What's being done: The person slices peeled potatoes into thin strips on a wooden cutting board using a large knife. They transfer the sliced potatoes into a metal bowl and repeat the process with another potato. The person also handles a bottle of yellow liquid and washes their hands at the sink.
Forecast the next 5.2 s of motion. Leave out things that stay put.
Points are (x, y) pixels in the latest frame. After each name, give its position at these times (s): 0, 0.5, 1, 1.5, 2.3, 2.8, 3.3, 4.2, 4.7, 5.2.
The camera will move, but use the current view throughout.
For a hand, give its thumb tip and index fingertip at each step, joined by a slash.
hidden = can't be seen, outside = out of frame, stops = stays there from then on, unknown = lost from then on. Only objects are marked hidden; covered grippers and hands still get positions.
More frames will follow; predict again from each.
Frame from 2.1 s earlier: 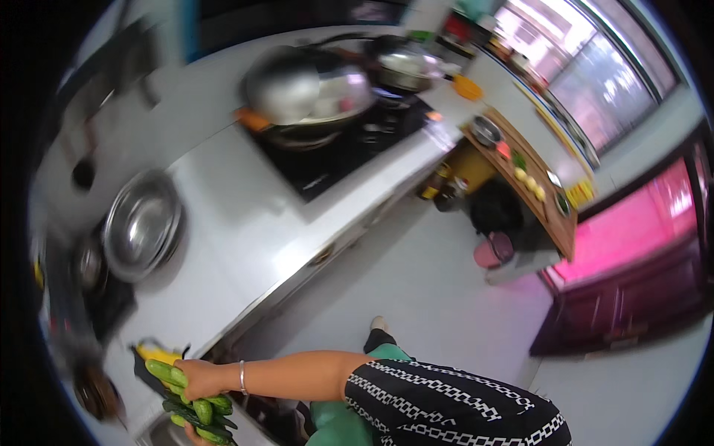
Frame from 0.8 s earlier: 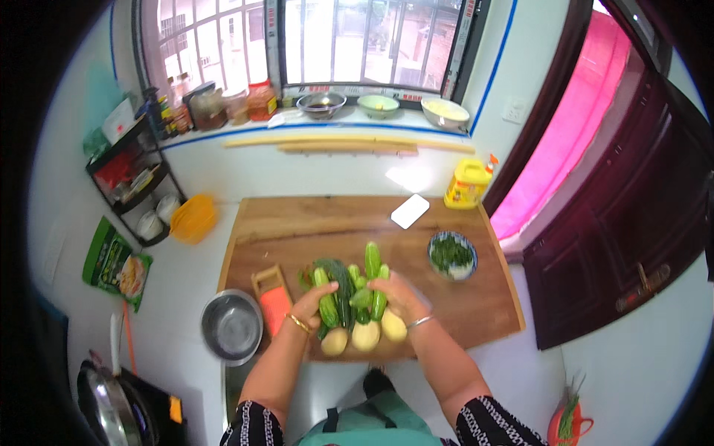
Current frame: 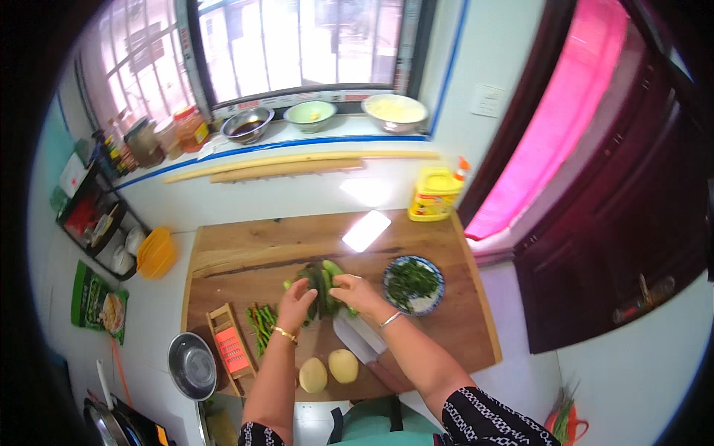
wooden grater with orange plate: (231, 349) (231, 349) (231, 349) (231, 349) (231, 349) (231, 349) (235, 353) (211, 266) stops
metal bowl: (193, 366) (193, 366) (193, 366) (193, 366) (193, 366) (193, 366) (200, 368) (196, 350) (233, 295) (258, 274)
left hand: (315, 292)/(308, 283) (355, 306)/(353, 299) (420, 274)/(416, 269) (405, 303)/(401, 297) (312, 437)/(296, 419) (253, 413)/(252, 406) (214, 394)/(218, 391) (201, 380)/(202, 378) (232, 324)/(234, 324) (251, 301)/(255, 301)
right hand: (330, 294)/(335, 279) (399, 274)/(398, 277) (486, 112)/(481, 126) (466, 104)/(466, 124) (295, 424)/(296, 434) (277, 397)/(276, 388) (261, 376)/(261, 355) (220, 330)/(225, 320) (263, 311)/(267, 299) (289, 299)/(291, 289)

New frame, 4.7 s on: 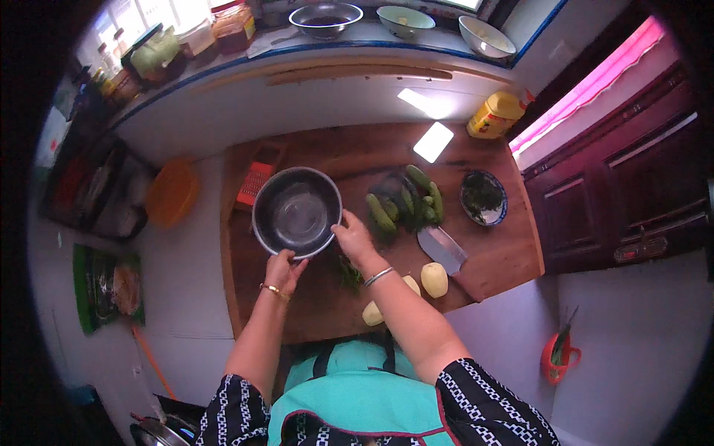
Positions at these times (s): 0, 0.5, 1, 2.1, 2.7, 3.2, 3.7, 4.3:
small peeled potato: (374, 313) (374, 313) (374, 313) hidden (385, 305) (354, 286) (348, 290) (355, 289)
oval peeled potato: (409, 287) (409, 287) (409, 287) (409, 287) (409, 287) (409, 287) (433, 269) (431, 262)
large peeled potato: (434, 280) (434, 280) (434, 280) (434, 280) (439, 278) (453, 272) stops
metal bowl: (297, 213) (324, 182) stops
bunch of green chili peppers: (351, 272) (351, 272) (353, 254) (251, 212) (255, 218) stops
cleaver with wooden handle: (444, 252) (444, 252) (444, 252) (444, 252) (444, 252) (446, 246) (477, 246) (372, 263)
left hand: (292, 250)/(293, 249) (310, 217)/(312, 216) (341, 258)/(325, 254) (275, 238)/(264, 214) (390, 315)/(382, 287) (347, 294)/(346, 271) (427, 284)/(419, 256) (356, 296)/(359, 287)
right hand: (334, 226)/(334, 211) (360, 209)/(357, 197) (372, 246)/(373, 229) (281, 237)/(278, 218) (444, 291)/(440, 277) (460, 279)/(461, 261) (488, 281)/(491, 264) (398, 278)/(392, 270)

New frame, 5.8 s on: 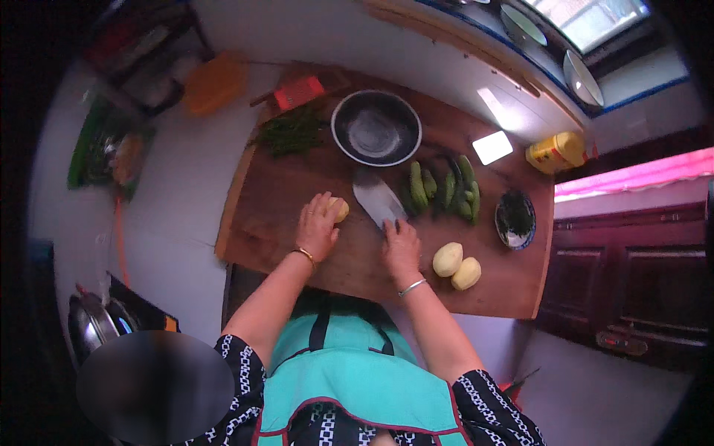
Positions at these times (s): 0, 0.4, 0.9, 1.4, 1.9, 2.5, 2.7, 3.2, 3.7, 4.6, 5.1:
small peeled potato: (337, 210) (328, 174) (328, 174) (328, 174) (328, 174) (328, 174) (328, 174) (328, 174) (328, 174) (333, 187) (246, 182)
yellow and black cloth: hidden outside outside outside outside outside outside (172, 392) (239, 377) (357, 224) (274, 184)
left hand: (334, 227)/(340, 202) (249, 280)/(236, 265) (208, 431)/(200, 431) outside outside outside (206, 445)/(199, 444) (193, 405)/(182, 397) (234, 385)/(234, 380) (332, 201)/(336, 176) (255, 193)/(240, 176)
right hand: (392, 241)/(389, 222) (238, 279)/(227, 272) (204, 432)/(200, 432) outside outside outside outside (179, 402)/(171, 396) (237, 370)/(233, 364) (332, 235)/(342, 214) (258, 198)/(256, 185)

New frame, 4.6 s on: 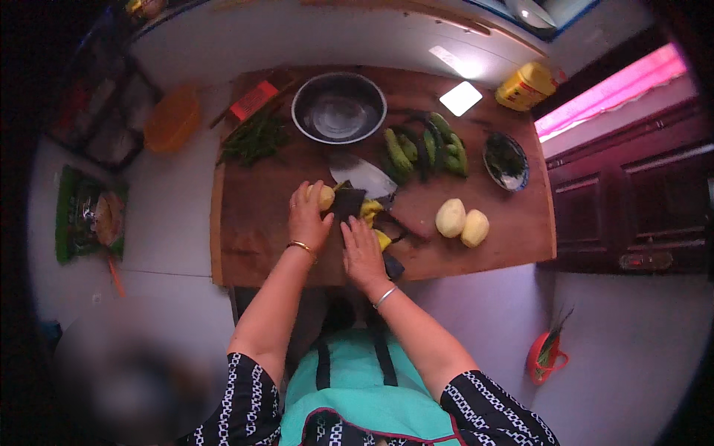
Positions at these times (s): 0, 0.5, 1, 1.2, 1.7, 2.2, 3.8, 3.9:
small peeled potato: (322, 197) (218, 243) (384, 221) (516, 228) (430, 225) (338, 209) (325, 211) (325, 211)
cleaver with wooden handle: (365, 180) (365, 180) (365, 180) (365, 180) (365, 180) (362, 186) (333, 199) (332, 200)
yellow and black cloth: (368, 225) (255, 227) (380, 260) (458, 263) (530, 228) stops
left hand: (327, 213)/(318, 183) (238, 249)/(212, 239) (377, 230)/(350, 204) (490, 238)/(482, 206) (401, 234)/(406, 204) (333, 231)/(342, 207) (330, 226)/(333, 211) (330, 227)/(334, 212)
right hand: (346, 251)/(346, 223) (244, 251)/(235, 239) (381, 283)/(378, 282) (472, 274)/(465, 272) (480, 213)/(475, 205) (395, 225)/(387, 201) (372, 217)/(367, 209) (371, 217)/(367, 210)

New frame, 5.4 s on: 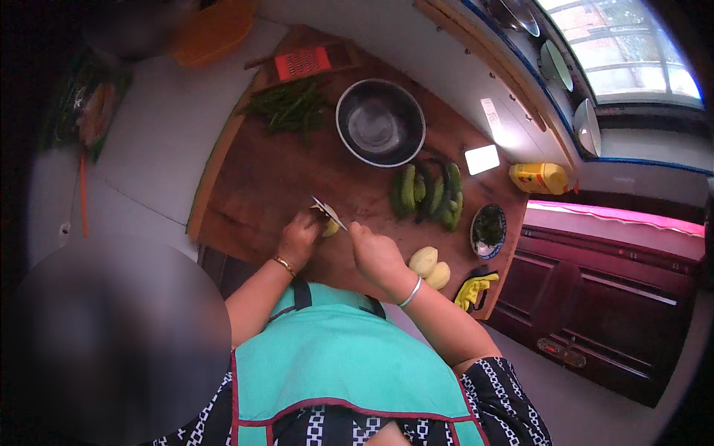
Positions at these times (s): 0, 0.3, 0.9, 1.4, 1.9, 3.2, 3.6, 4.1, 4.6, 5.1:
small peeled potato: (327, 222) (329, 226) (329, 226) (328, 227) (329, 228) (323, 225) (326, 227) (311, 240) (304, 246) (304, 246)
cleaver with wooden handle: (329, 213) (328, 208) (330, 211) (328, 212) (322, 212) (324, 211) (329, 218) (339, 223) (336, 249) (336, 249)
left hand: (318, 230)/(326, 220) (319, 229)/(326, 221) (320, 229)/(326, 221) (319, 228)/(324, 222) (320, 230)/(324, 222) (315, 230)/(319, 224) (317, 230)/(322, 224) (310, 255)/(308, 246) (283, 397)/(277, 389) outside
right hand: (358, 243)/(358, 235) (353, 240)/(350, 230) (353, 242)/(352, 232) (353, 240)/(351, 233) (349, 241)/(348, 233) (351, 246)/(350, 236) (352, 248)/(355, 237) (363, 236)/(366, 216) (287, 393)/(282, 389) outside

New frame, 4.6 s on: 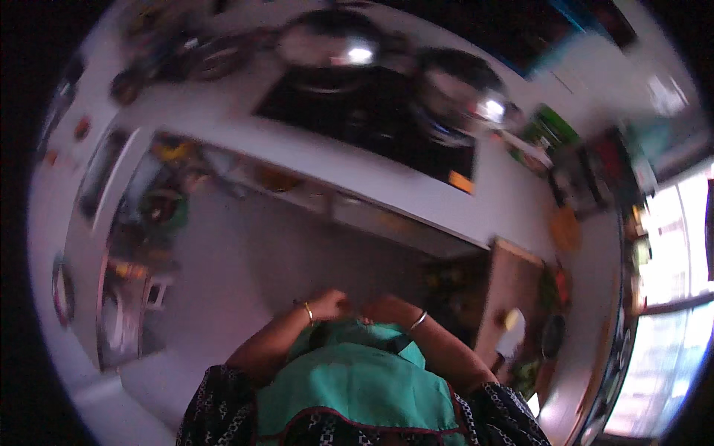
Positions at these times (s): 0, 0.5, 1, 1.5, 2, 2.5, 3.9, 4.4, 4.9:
light wooden cutting board: hidden hidden (148, 244) (151, 245) (150, 245) (146, 240) (394, 330) (462, 321) (473, 324)
left hand: (347, 313)/(346, 305) (168, 255)/(166, 253) (163, 253)/(159, 252) (167, 248)/(161, 245) (159, 249)/(153, 249) (160, 252)/(155, 249) (353, 342)/(364, 323) (432, 319)/(436, 315) (444, 331)/(443, 331)
right hand: (358, 319)/(352, 312) (167, 245)/(169, 249) (162, 249)/(162, 246) (159, 246)/(155, 243) (154, 242)/(150, 240) (154, 245)/(150, 242) (399, 399)/(405, 396) (447, 385)/(450, 386) (459, 388)/(464, 392)

